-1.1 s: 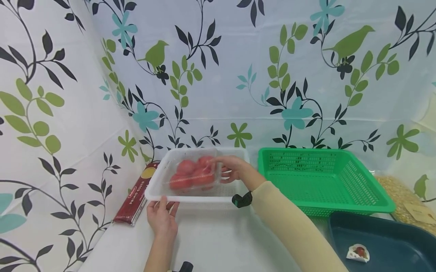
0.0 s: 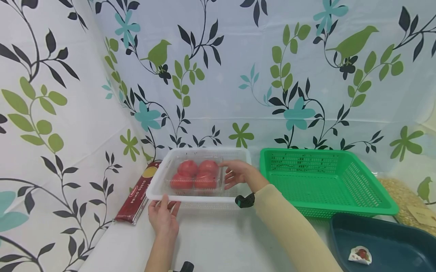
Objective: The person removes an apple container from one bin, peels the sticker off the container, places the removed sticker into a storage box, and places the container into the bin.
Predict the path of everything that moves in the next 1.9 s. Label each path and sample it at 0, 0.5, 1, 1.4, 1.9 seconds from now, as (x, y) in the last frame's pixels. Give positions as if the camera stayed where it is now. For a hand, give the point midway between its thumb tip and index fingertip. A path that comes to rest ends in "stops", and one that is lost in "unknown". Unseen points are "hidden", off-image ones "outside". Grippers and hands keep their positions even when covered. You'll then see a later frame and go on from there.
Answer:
right hand: (218, 169) (218, 168) (222, 162) (228, 157) (247, 163)

